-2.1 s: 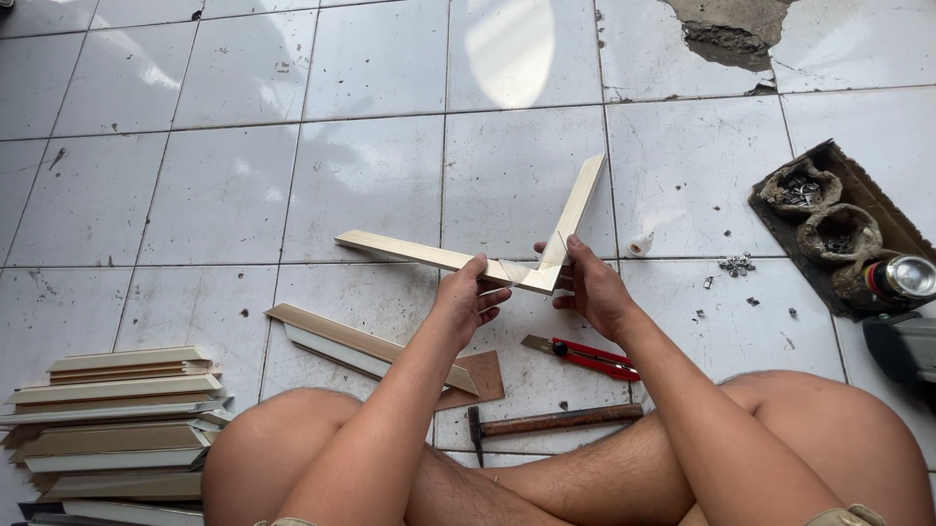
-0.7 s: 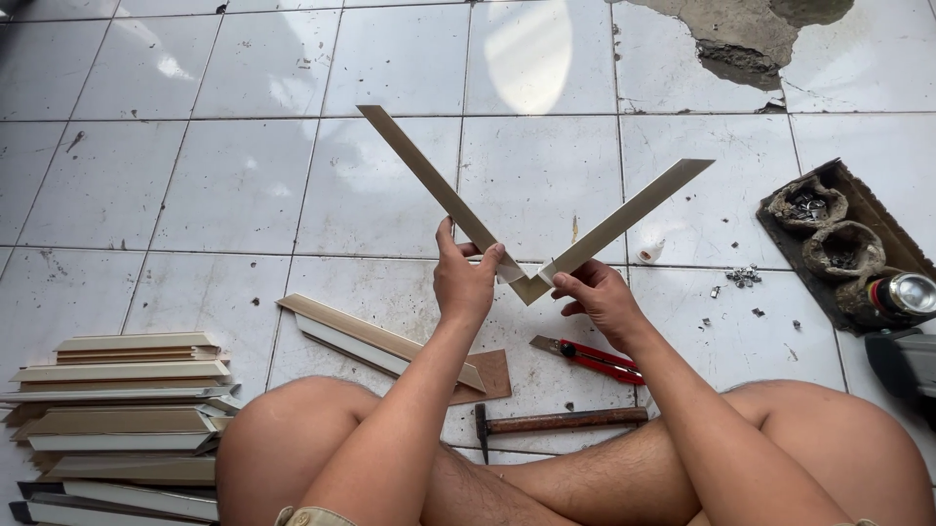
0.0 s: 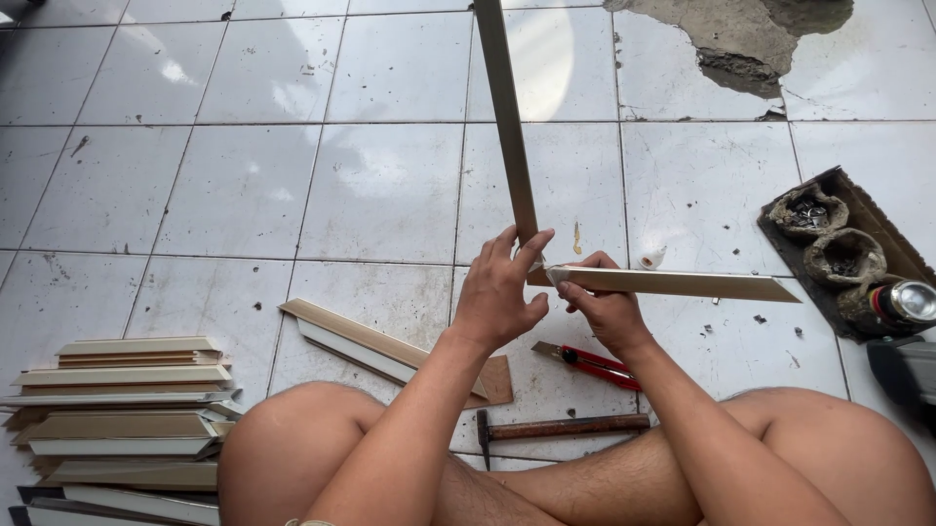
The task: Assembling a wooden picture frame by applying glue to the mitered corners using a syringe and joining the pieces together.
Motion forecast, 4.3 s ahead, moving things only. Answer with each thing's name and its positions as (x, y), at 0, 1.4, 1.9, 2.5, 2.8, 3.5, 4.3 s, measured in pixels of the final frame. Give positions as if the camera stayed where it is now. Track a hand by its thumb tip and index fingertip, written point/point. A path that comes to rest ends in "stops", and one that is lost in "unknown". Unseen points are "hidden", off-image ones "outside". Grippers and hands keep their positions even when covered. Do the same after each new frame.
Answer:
L-shaped joined wooden frame half: (538, 273) (530, 276) (530, 275) (526, 274) (525, 277) (526, 287) (526, 287)
small white glue bottle: (652, 259) (652, 259) (652, 259) (655, 252) (619, 251) (563, 286) (561, 286)
left hand: (539, 295)/(552, 229) (530, 284)/(531, 259) (530, 281)/(532, 257) (526, 284)/(529, 256) (525, 286)/(529, 258) (521, 292)/(531, 264) (522, 294)/(531, 266)
right hand: (557, 285)/(571, 278) (541, 300)/(550, 259) (539, 293)/(545, 262) (637, 266)/(663, 238) (608, 258)/(601, 250) (558, 299)/(554, 284) (555, 298)/(550, 284)

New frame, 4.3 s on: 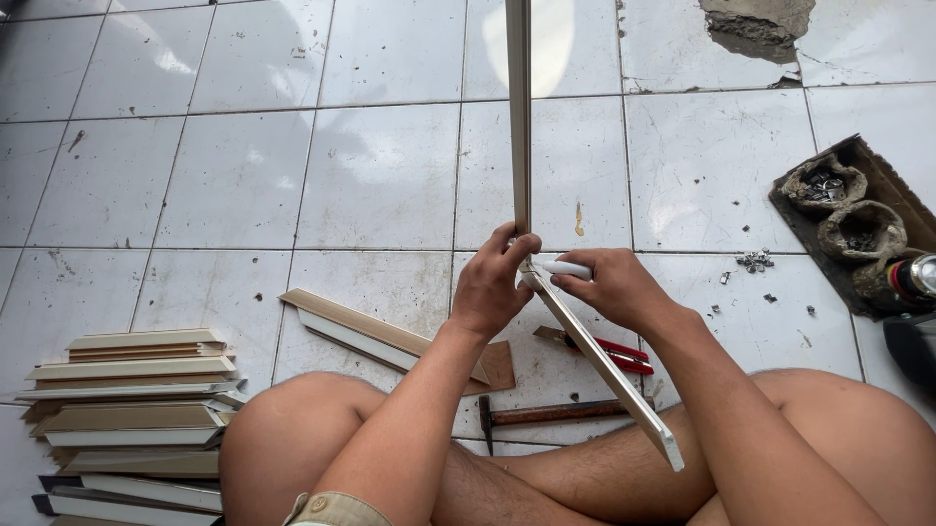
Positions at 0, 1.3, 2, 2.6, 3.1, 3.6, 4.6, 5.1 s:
L-shaped joined wooden frame half: (529, 272) (530, 272) (529, 273) (524, 273) (524, 272) (522, 269) (558, 264) (557, 273)
small white glue bottle: (566, 269) (626, 229) (637, 226) (640, 226) (640, 225) (675, 238) stops
left hand: (526, 279)/(534, 250) (526, 276)/(535, 246) (525, 274)/(534, 245) (517, 277)/(527, 244) (516, 275)/(526, 244) (517, 279)/(522, 242) (518, 215)/(487, 206) (517, 222)/(517, 243)
right hand: (560, 282)/(554, 267) (613, 233)/(618, 221) (627, 231)/(634, 219) (627, 229)/(635, 219) (627, 231)/(635, 218) (662, 241)/(676, 227) (612, 227)/(592, 230) (596, 229)/(583, 235)

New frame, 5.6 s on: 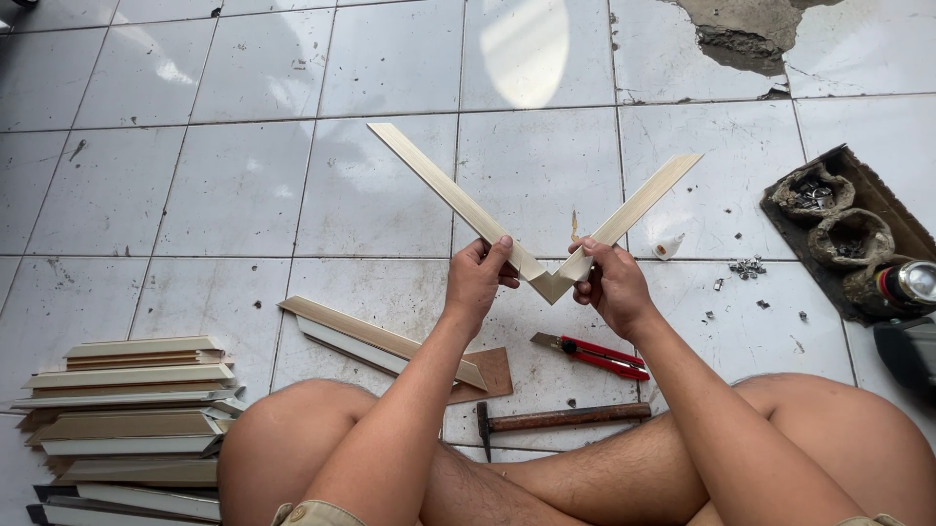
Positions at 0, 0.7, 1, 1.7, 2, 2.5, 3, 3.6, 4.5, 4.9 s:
L-shaped joined wooden frame half: (550, 286) (546, 245) (546, 245) (542, 269) (545, 275) (542, 280) (558, 270) (554, 242) stops
long mitered wooden strip: (382, 339) (382, 339) (382, 339) (382, 339) (382, 339) (382, 339) (382, 339) (382, 339) (403, 320) (471, 310)
brown sandpaper sheet: (486, 374) (486, 374) (486, 374) (486, 374) (486, 374) (486, 374) (486, 374) (486, 374) (486, 374) (460, 364)
small wooden-handled hammer: (560, 418) (560, 418) (560, 418) (560, 418) (560, 418) (560, 418) (560, 418) (560, 418) (560, 418) (569, 391)
left hand: (510, 237)/(509, 257) (489, 240)/(497, 228) (489, 241)/(496, 230) (498, 227)/(502, 248) (493, 227)/(500, 242) (490, 229)/(496, 245) (493, 239)/(502, 253) (504, 267)/(517, 287) (468, 326)/(464, 314) (544, 344)/(533, 304)
right hand: (588, 242)/(574, 248) (552, 281)/(550, 256) (553, 282)/(551, 254) (557, 266)/(548, 246) (566, 245)/(553, 269) (573, 245)/(564, 264) (589, 240)/(579, 260) (603, 258)/(593, 254) (507, 336)/(509, 309) (568, 305)/(573, 285)

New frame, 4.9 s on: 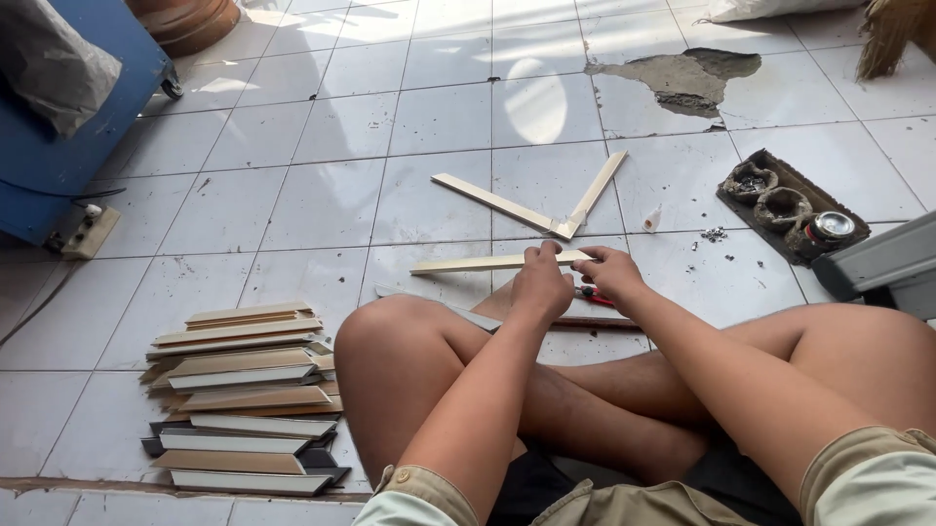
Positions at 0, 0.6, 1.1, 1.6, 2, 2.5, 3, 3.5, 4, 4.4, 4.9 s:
long mitered wooden strip: (505, 262) (507, 248) (518, 244) (513, 242) (512, 228) (513, 225) (504, 234) (518, 226) stops
short white-sided mitered strip: (446, 308) (446, 308) (446, 308) (446, 308) (446, 308) (446, 308) (446, 308) (446, 308) (402, 281) (547, 190) (563, 196)
brown sandpaper sheet: (497, 304) (512, 263) stops
small wooden-handled hammer: (585, 323) (588, 300) stops
left hand: (564, 278)/(553, 254) (559, 249)/(559, 231) (560, 251)/(566, 238) (566, 245)/(562, 236) (590, 253)/(586, 246) (580, 241)/(575, 242) (537, 241)/(534, 245) (462, 218)/(452, 226) (411, 223)/(412, 239) (508, 205)/(541, 217) (570, 213)/(575, 217)
right hand: (578, 264)/(580, 254) (602, 272)/(595, 256) (609, 262)/(593, 239) (596, 244)/(588, 242) (591, 253)/(581, 241) (595, 246)/(583, 236) (578, 257)/(579, 246) (515, 273)/(518, 257) (464, 308)/(468, 304) (574, 223)/(565, 209) (605, 247)/(589, 246)

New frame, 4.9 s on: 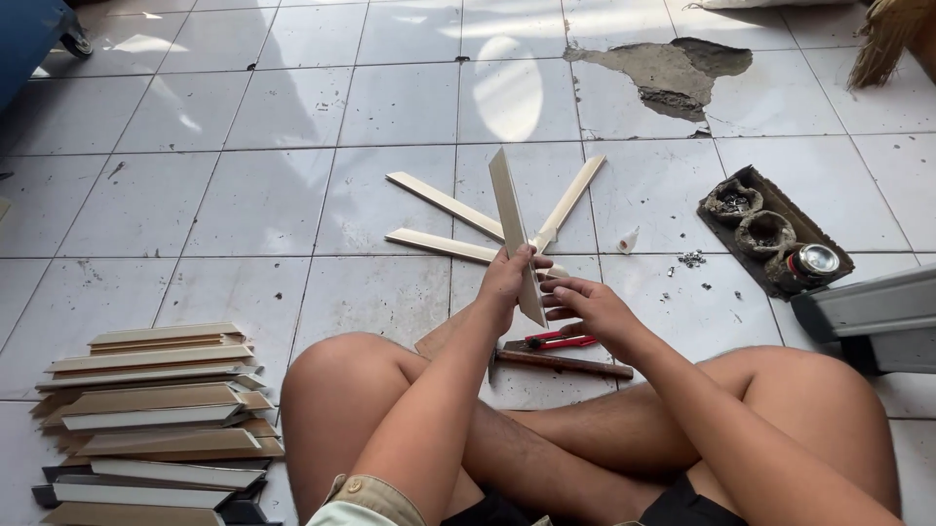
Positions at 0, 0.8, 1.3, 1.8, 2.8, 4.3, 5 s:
long mitered wooden strip: (474, 251) (474, 251) (474, 251) (474, 251) (481, 254) (473, 273) (472, 274)
short white-sided mitered strip: (515, 234) (519, 230) (528, 231) (536, 225) (585, 206) (575, 216) (572, 218)
left hand: (524, 246)/(530, 249) (528, 247)/(534, 238) (525, 241)/(540, 242) (528, 231)/(546, 230) (520, 245)/(500, 225) (558, 294)/(550, 281) (560, 295)/(551, 282)
right hand: (559, 290)/(544, 285) (537, 317)/(541, 299) (543, 294)/(545, 285) (545, 301)/(542, 294) (589, 267)/(595, 265) (578, 274)/(583, 292) (576, 273)/(581, 292)

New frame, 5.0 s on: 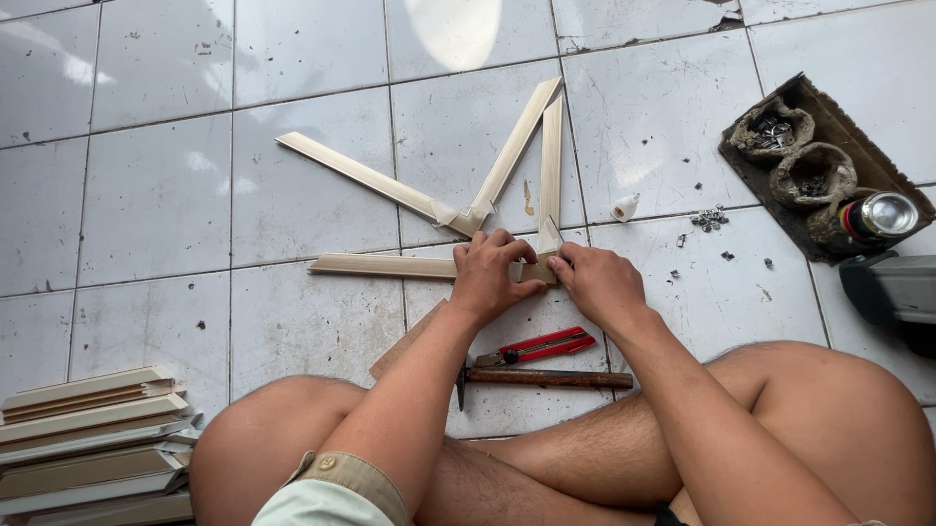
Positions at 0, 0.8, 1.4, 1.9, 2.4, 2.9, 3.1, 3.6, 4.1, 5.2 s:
left hand: (542, 281)/(530, 264) (540, 280)/(532, 264) (543, 280)/(531, 265) (539, 283)/(541, 247) (536, 278)/(551, 259) stops
right hand: (558, 258)/(567, 275) (556, 260)/(565, 275) (554, 259)/(564, 277) (561, 260)/(562, 282) (572, 280)/(564, 295) (565, 279)/(557, 294) (567, 280)/(559, 289) (563, 280)/(559, 281) (553, 283)/(556, 283) (573, 272)/(566, 260)

